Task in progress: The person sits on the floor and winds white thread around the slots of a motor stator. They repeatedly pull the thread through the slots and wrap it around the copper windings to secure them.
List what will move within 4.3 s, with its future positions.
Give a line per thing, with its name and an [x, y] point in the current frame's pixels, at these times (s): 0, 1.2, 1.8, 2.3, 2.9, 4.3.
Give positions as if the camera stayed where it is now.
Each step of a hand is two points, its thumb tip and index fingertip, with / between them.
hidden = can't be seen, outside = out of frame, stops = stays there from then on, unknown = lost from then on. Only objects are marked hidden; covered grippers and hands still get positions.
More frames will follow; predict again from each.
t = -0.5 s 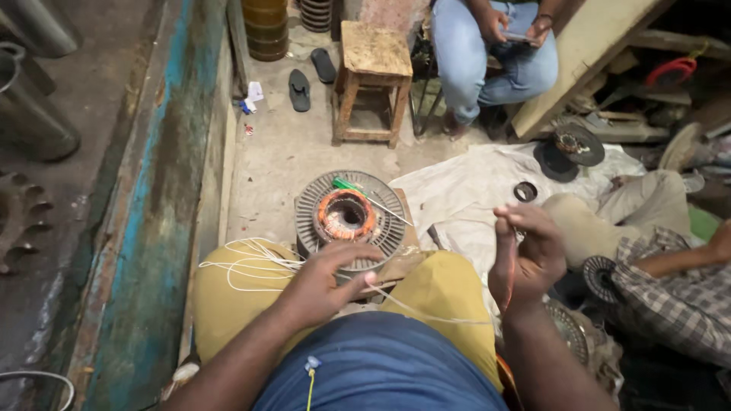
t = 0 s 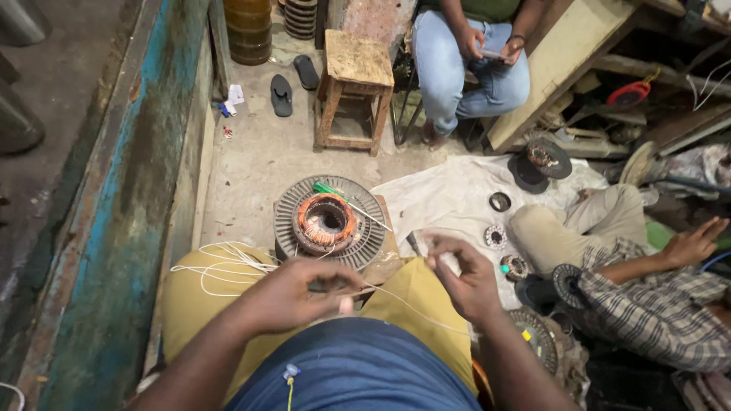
white thread: [234, 269] [286, 273] [248, 270] [248, 271] [245, 272] [230, 265]
left hand: [345, 310]/[356, 284] [242, 195]/[192, 135] [366, 267]/[375, 259] [386, 312]/[390, 303] [377, 300]/[376, 293] [330, 258]/[291, 183]
right hand: [434, 263]/[440, 257] [475, 248]/[487, 244] [446, 269]/[451, 265] [394, 307]/[401, 297] [393, 313]/[397, 308] [461, 277]/[471, 275]

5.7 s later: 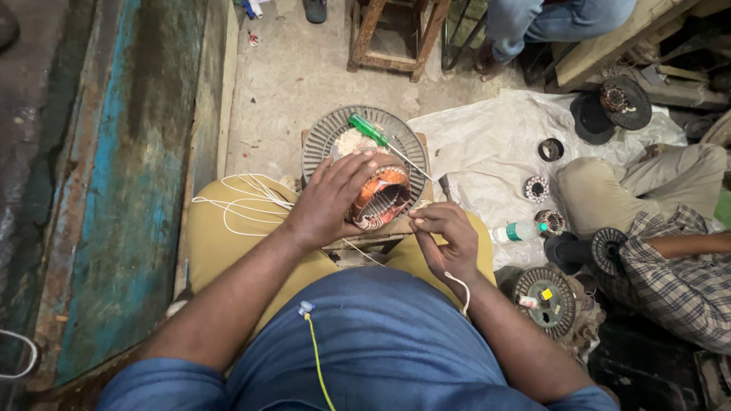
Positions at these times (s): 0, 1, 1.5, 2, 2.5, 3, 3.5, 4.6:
motor stator with copper windings: [379, 194] [380, 198] [378, 198] [380, 198] [378, 200] [377, 198] [362, 163] [376, 164]
left hand: [364, 234]/[373, 160] [367, 241]/[374, 178] [366, 240]/[373, 179] [363, 244]/[373, 181] [363, 246]/[373, 181] [359, 239]/[375, 170] [360, 204]/[346, 123] [372, 155]/[373, 143]
right hand: [414, 224]/[421, 225] [399, 224]/[406, 226] [399, 225]/[404, 227] [400, 229]/[403, 232] [398, 232]/[401, 234] [391, 229]/[388, 222] [375, 185]/[373, 181] [372, 218]/[374, 200]

